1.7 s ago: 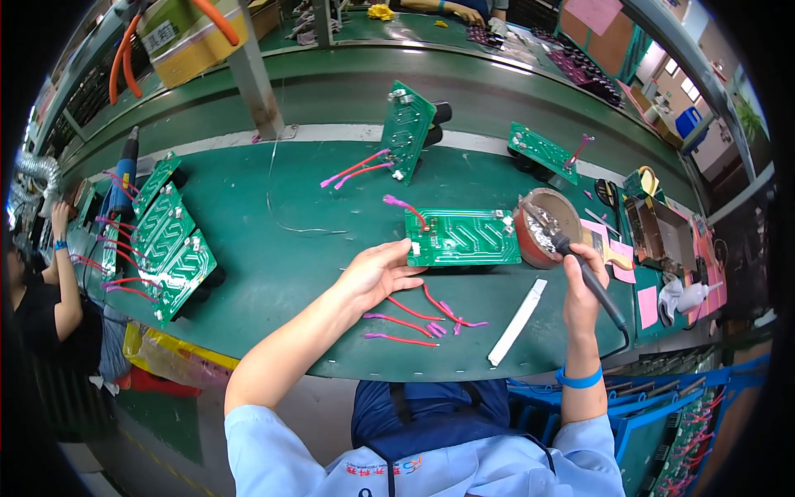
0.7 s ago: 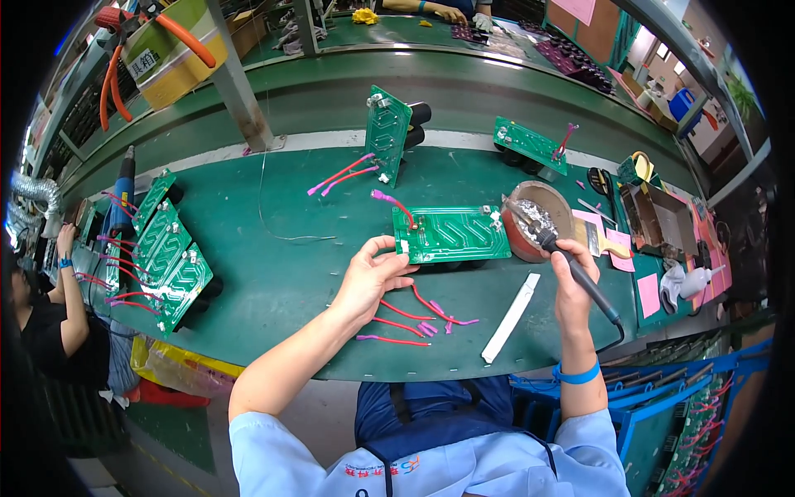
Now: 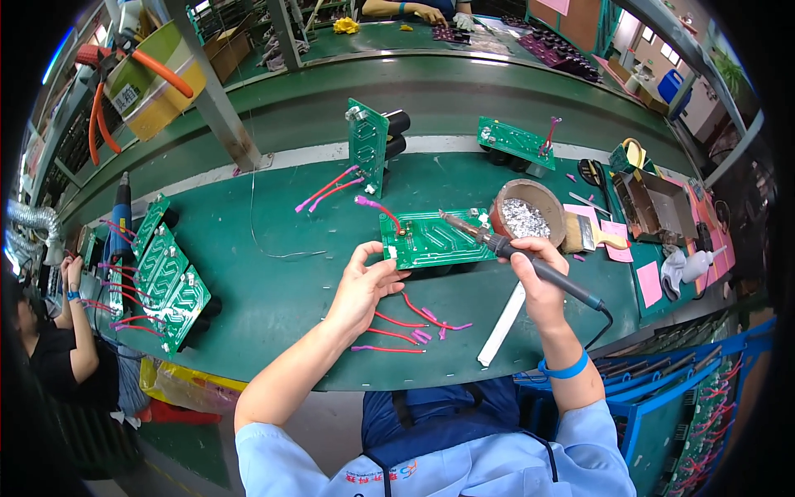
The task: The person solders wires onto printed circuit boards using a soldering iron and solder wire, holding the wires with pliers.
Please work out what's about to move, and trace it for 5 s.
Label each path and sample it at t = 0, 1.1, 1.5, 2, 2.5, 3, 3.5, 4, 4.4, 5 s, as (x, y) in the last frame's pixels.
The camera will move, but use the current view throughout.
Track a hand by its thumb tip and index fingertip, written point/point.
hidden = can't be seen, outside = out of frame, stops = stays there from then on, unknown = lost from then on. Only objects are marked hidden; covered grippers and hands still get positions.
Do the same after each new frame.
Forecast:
green circuit board with heatsink and one red wire: (437, 239) (441, 237) (439, 237) (431, 231) (433, 226) (446, 220) (450, 198) (479, 176) (505, 172) (493, 168)
soldering iron with dark grey handle: (518, 257) (548, 255) (552, 253) (555, 256) (553, 258) (565, 257) (583, 247) (601, 227) (590, 250) (589, 261)
left hand: (394, 261)/(389, 249) (385, 244)/(397, 242) (382, 244)/(392, 241) (373, 233)/(383, 226) (379, 220)/(386, 216) (392, 201)/(400, 198) (408, 161)/(410, 166) (472, 124)/(459, 129) (518, 125)/(503, 127) (496, 169)/(474, 112)
right hand: (512, 257)/(513, 244) (548, 256)/(547, 244) (553, 255)/(553, 244) (556, 256)/(554, 245) (556, 257)/(555, 245) (574, 255)/(566, 246) (582, 240)/(579, 235) (600, 213)/(588, 208) (597, 237)/(583, 225) (579, 268)/(587, 256)

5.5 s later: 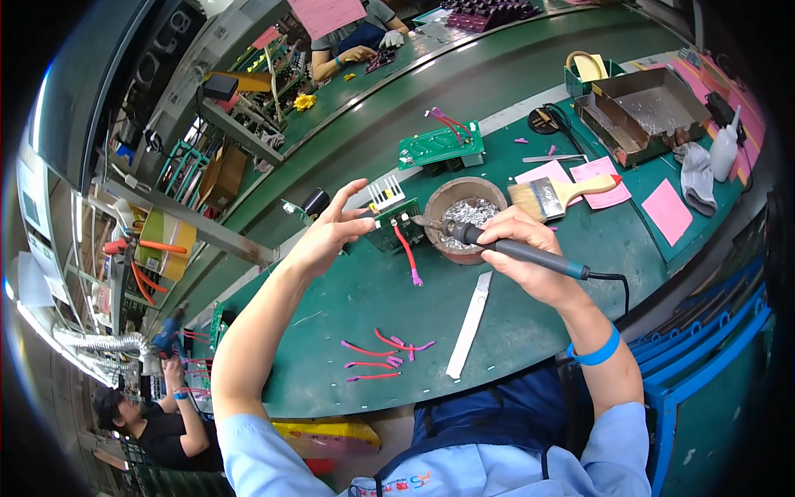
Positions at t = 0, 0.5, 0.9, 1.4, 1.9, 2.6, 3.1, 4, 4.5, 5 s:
green circuit board with heatsink and one red wire: (393, 215) (395, 224) (394, 227) (393, 231) (386, 226) (382, 208) (407, 163) (423, 158) (425, 155) (433, 159)
soldering iron with dark grey handle: (494, 245) (505, 242) (505, 241) (500, 242) (483, 226) (494, 215) (525, 189) (538, 179) (542, 180) (544, 185)
left hand: (372, 223)/(365, 184) (386, 247)/(382, 200) (388, 248)/(385, 211) (390, 252)/(382, 216) (374, 235)/(376, 206) (381, 232)/(372, 197) (397, 182)/(389, 150) (418, 164)/(415, 146) (420, 166)/(415, 146) (423, 175)/(415, 151)
right hand: (487, 260)/(484, 245) (504, 263)/(502, 251) (504, 265)/(505, 253) (501, 266)/(499, 254) (484, 248)/(479, 235) (496, 240)/(493, 226) (526, 211)/(525, 196) (544, 198)/(544, 184) (546, 201)/(549, 189) unknown

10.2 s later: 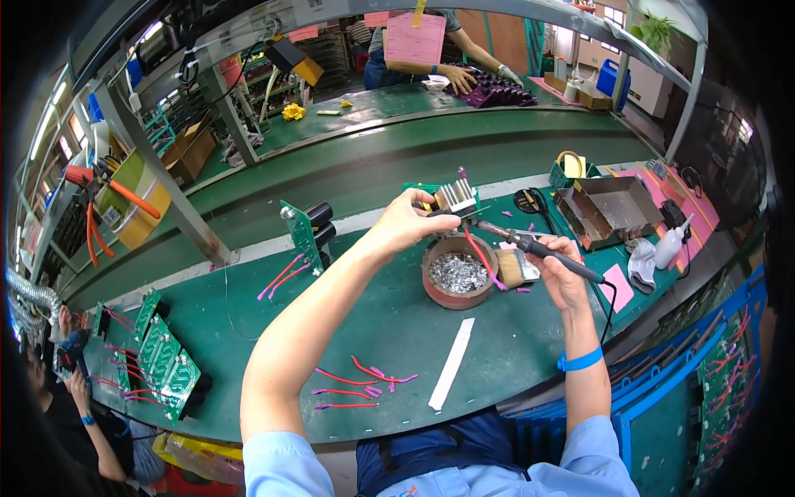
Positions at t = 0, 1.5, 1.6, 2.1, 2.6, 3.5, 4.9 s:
left hand: (460, 223)/(434, 202) (450, 220)/(427, 200) (446, 218)/(424, 199) (447, 220)/(426, 199) (453, 224)/(430, 201) (459, 222)/(430, 203) (451, 226)/(426, 220)

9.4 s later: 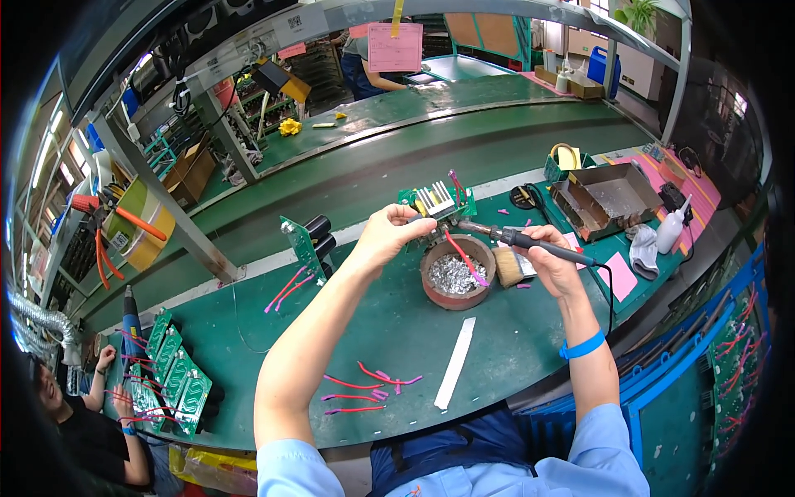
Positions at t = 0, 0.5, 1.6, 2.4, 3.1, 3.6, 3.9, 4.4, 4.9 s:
green circuit board with heatsink and one red wire: (434, 210) (437, 211) (437, 208) (438, 212) (440, 213) (409, 216) (397, 224) (408, 223) (411, 221)
soldering iron with dark grey handle: (525, 241) (526, 239) (526, 236) (528, 241) (528, 242) (505, 241) (492, 249) (502, 251) (508, 250)
left hand: (433, 223)/(421, 217) (438, 223)/(424, 218) (439, 219)/(425, 216) (439, 228)/(421, 219) (440, 228)/(424, 221) (410, 220)/(397, 215) (402, 237)/(383, 229) (414, 241)/(393, 230) unknown
right hand: (533, 252)/(535, 237) (534, 248)/(536, 236) (533, 246)/(536, 231) (535, 252)/(537, 237) (537, 254)/(539, 240) (512, 251)/(515, 236) (498, 260)/(501, 243) (510, 261)/(512, 246) (515, 262)/(516, 247)

